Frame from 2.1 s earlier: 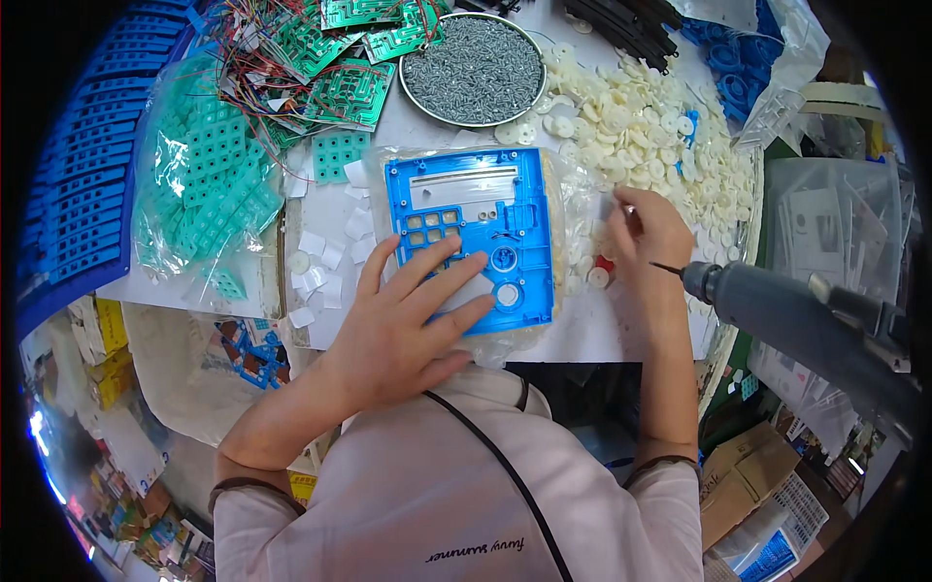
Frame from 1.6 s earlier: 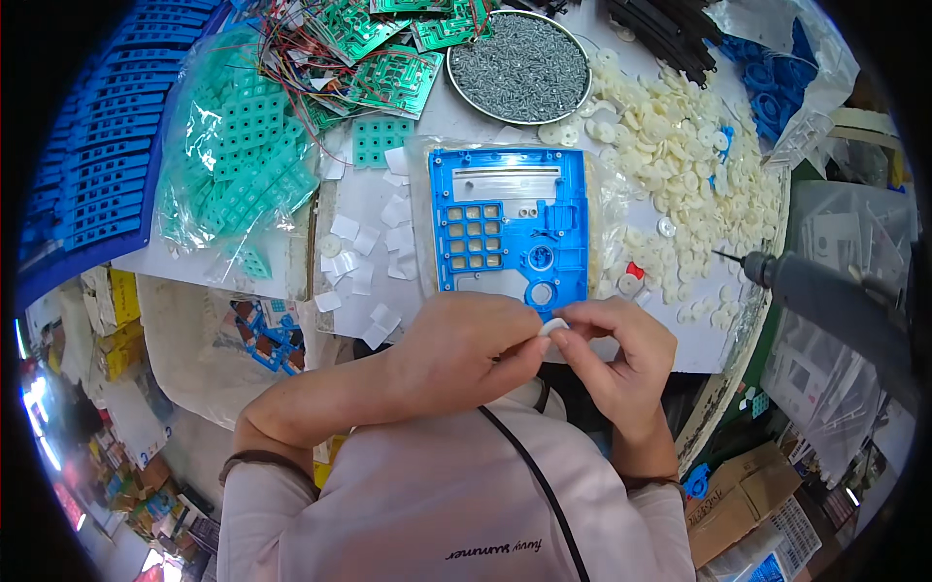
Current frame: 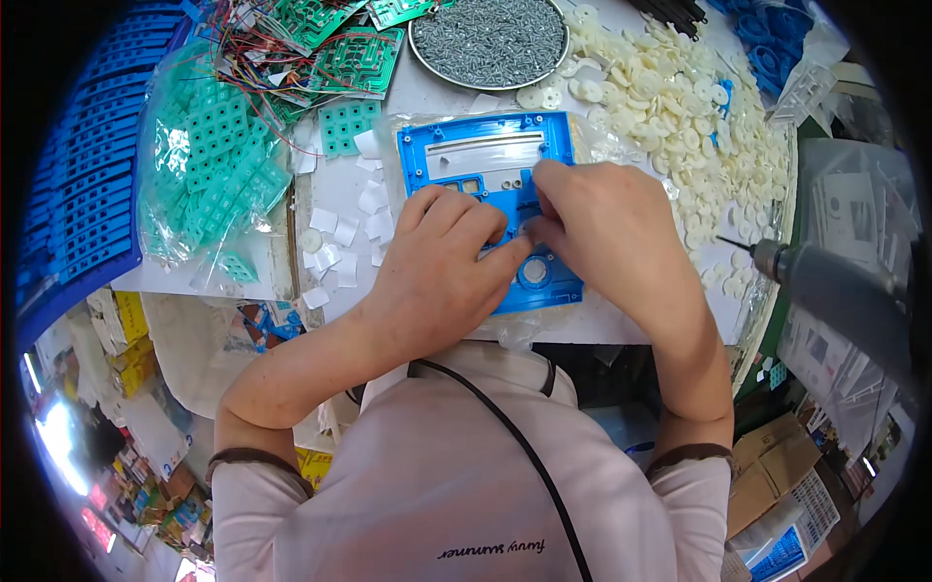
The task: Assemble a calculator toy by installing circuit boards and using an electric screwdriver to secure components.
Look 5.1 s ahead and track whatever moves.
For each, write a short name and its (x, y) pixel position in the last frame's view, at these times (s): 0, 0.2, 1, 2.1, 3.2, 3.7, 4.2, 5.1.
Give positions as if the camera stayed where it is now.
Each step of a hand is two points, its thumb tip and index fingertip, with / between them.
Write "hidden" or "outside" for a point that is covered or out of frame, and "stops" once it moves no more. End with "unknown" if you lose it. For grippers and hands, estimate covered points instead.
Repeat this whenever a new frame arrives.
gray electric screwdriver: (848, 288) (848, 288) (848, 288) (777, 401) (781, 331) (731, 298) (727, 291) (723, 288)
left hand: (503, 269)/(523, 246) (498, 271)/(518, 250) (518, 23)/(497, 23) (536, 302)/(543, 281) (512, 309)/(529, 248) (508, 306)/(527, 252) (500, 301)/(518, 258) (483, 268)/(507, 252)

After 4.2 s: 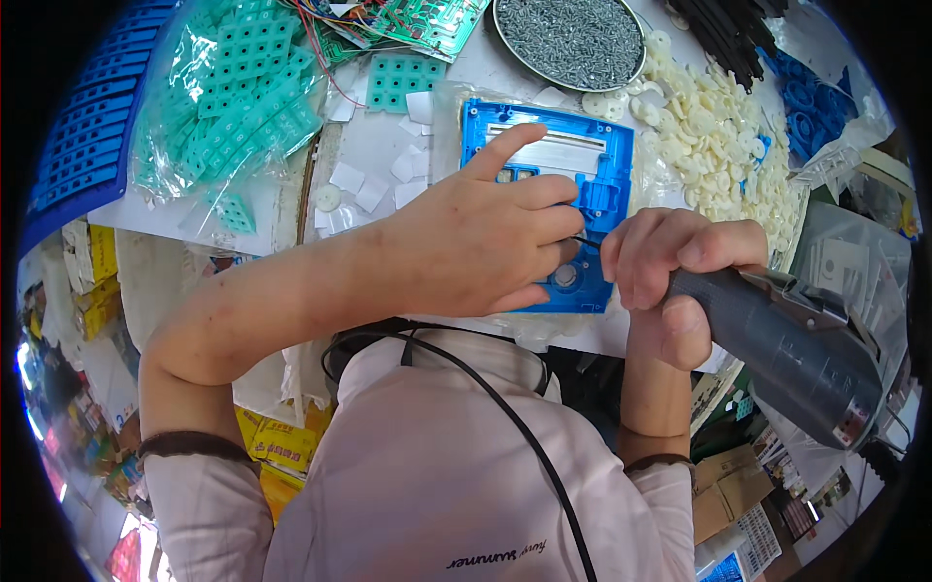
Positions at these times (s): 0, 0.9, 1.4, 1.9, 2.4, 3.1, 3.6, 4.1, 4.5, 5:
gray electric screwdriver: (757, 335) (759, 333) (789, 358) (869, 305) (854, 283) stops
green rubber keypad: hidden hidden hidden hidden hidden (465, 294) (490, 203) (501, 204) (496, 201) (502, 207)
left hand: (521, 298)/(549, 259) (514, 262)/(540, 251) (518, 265)/(555, 258) (441, 59)/(452, 20) (245, 73)/(246, 38) (464, 306)/(450, 247) (437, 246)/(445, 203) (445, 263)/(472, 244) (440, 253)/(465, 231) outside
right hand: (668, 323)/(695, 247) (640, 306)/(681, 244) (692, 358)/(733, 241) (830, 266)/(880, 216) (823, 460)/(839, 523) (511, 311)/(488, 257) (500, 232)/(512, 192) (511, 223)/(543, 200) (478, 319)/(490, 201) (475, 326)/(484, 215)

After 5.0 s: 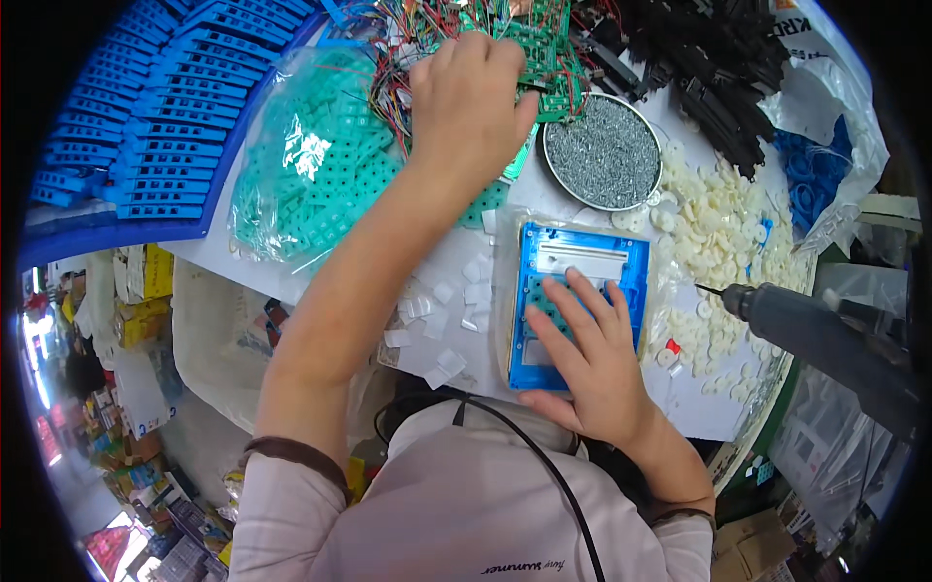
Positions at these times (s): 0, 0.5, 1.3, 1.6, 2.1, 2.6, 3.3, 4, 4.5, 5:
brown-backed circuit board with wires: hidden outside (510, 301) (477, 271) (445, 236) (464, 284) (440, 263) (568, 387) (573, 309) (566, 302)
left hand: (520, 102)/(513, 76) outside (484, 313)/(489, 257) (439, 270)/(461, 229) (405, 238)/(434, 215) (420, 271)/(458, 235) (402, 265)/(431, 232) (529, 406)/(545, 361) (516, 431)/(529, 337) (512, 454)/(539, 383)
right hand: (521, 397)/(534, 313) (539, 376)/(543, 334) (526, 318)/(547, 283) (583, 294)/(593, 284) (616, 279)/(592, 258) (573, 253)/(559, 250) (609, 365)/(586, 364) (585, 405)/(580, 365) (586, 304)/(584, 281) (584, 291)/(582, 267)

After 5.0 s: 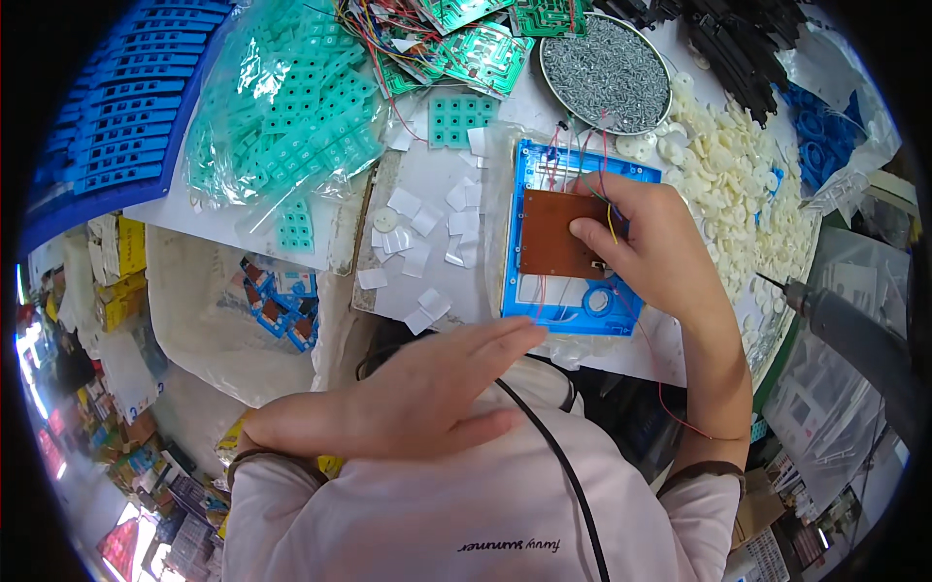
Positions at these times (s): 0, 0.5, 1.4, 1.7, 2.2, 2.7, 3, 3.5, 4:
gray electric screwdriver: (859, 339) (859, 339) (859, 339) (859, 339) (859, 339) (848, 302) (817, 425) (802, 432) (802, 427)
brown-backed circuit board with wires: (565, 234) (554, 241) (557, 233) (546, 240) (553, 235) stops
left hand: (508, 409)/(537, 326) (504, 366)/(516, 319) (508, 344)/(543, 269) (529, 247)/(549, 217) (607, 60)/(590, 54) (632, 175)/(626, 169) (565, 307)/(575, 295) (557, 314)/(566, 305) (569, 311)/(574, 300)
right hand: (586, 223)/(584, 196) (575, 233)/(576, 200) (539, 331)/(557, 248) (530, 325)/(553, 239) (575, 355)/(593, 282) (836, 352)/(848, 211) (794, 499)/(825, 419) (762, 539)/(793, 463) (764, 533)/(793, 450)

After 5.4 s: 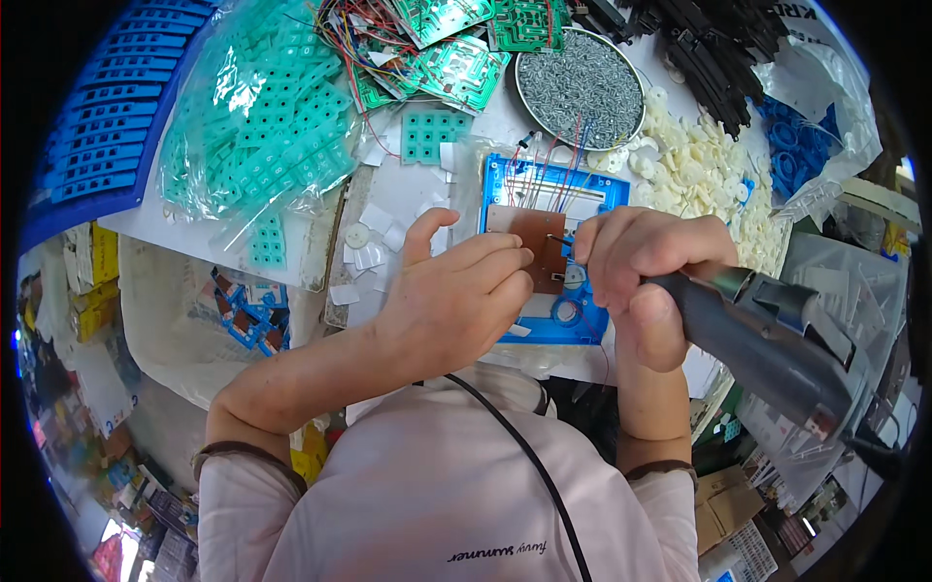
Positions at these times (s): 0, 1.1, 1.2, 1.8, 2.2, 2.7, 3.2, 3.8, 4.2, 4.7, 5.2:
gray electric screwdriver: (743, 338) (770, 377) (768, 377) (700, 397) (679, 425) (696, 425) (688, 325) (705, 323) (834, 321) stops
left hand: (510, 300)/(507, 295) (575, 177)/(573, 159) (581, 126)/(576, 109) (586, 83)/(554, 88) (522, 224)/(503, 215) (504, 307)/(511, 290) (491, 311)/(499, 282) (490, 346)/(483, 323) (482, 345)/(487, 335) (468, 288)/(473, 276) (512, 321)/(506, 329)
right hand: (630, 301)/(650, 250) (723, 426)/(731, 335) (722, 427)/(728, 332) (600, 411)/(611, 345) (542, 396)/(569, 370) (623, 481)/(623, 397) (576, 327)/(586, 247) (588, 331)/(595, 218) (763, 424)/(860, 361) (536, 335)/(546, 330) (527, 329)/(541, 324)

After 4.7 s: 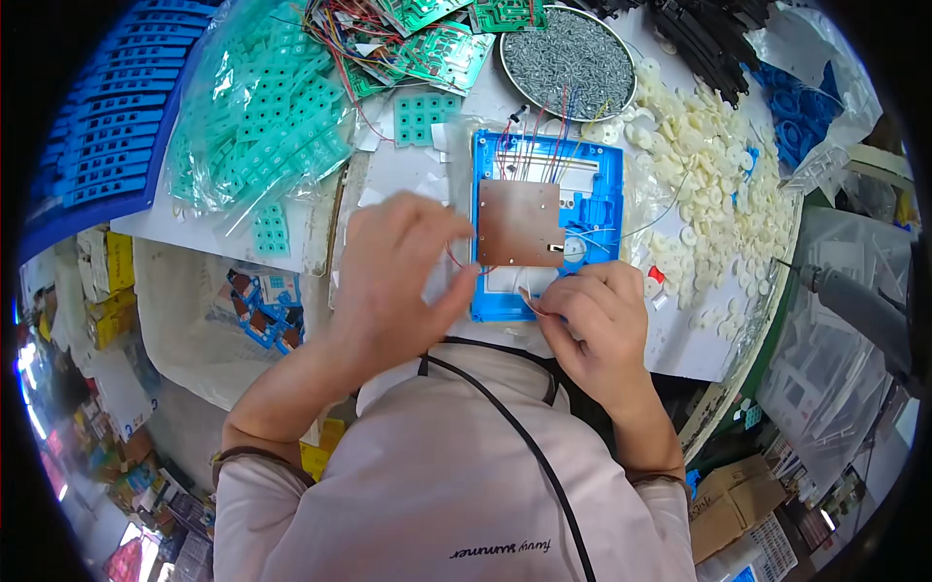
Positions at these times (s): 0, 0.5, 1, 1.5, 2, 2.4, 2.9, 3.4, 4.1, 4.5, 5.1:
left hand: (465, 263)/(467, 250) (513, 297)/(508, 308) (513, 293)/(494, 298) (501, 288)/(502, 282) (498, 280)/(503, 277) (495, 282)/(499, 271) (515, 293)/(523, 285) (530, 309)/(525, 294) (500, 277)/(514, 262) (493, 295)/(506, 291) (485, 302)/(494, 295)
right hand: (540, 312)/(548, 305) (530, 307)/(543, 299) (544, 299)/(539, 277) (532, 288)/(539, 281) (529, 289)/(536, 281) (534, 289)/(541, 281) (537, 300)/(539, 281) (541, 296)/(542, 286) (543, 294)/(544, 284) (540, 306)/(540, 285) (533, 283)/(546, 279)

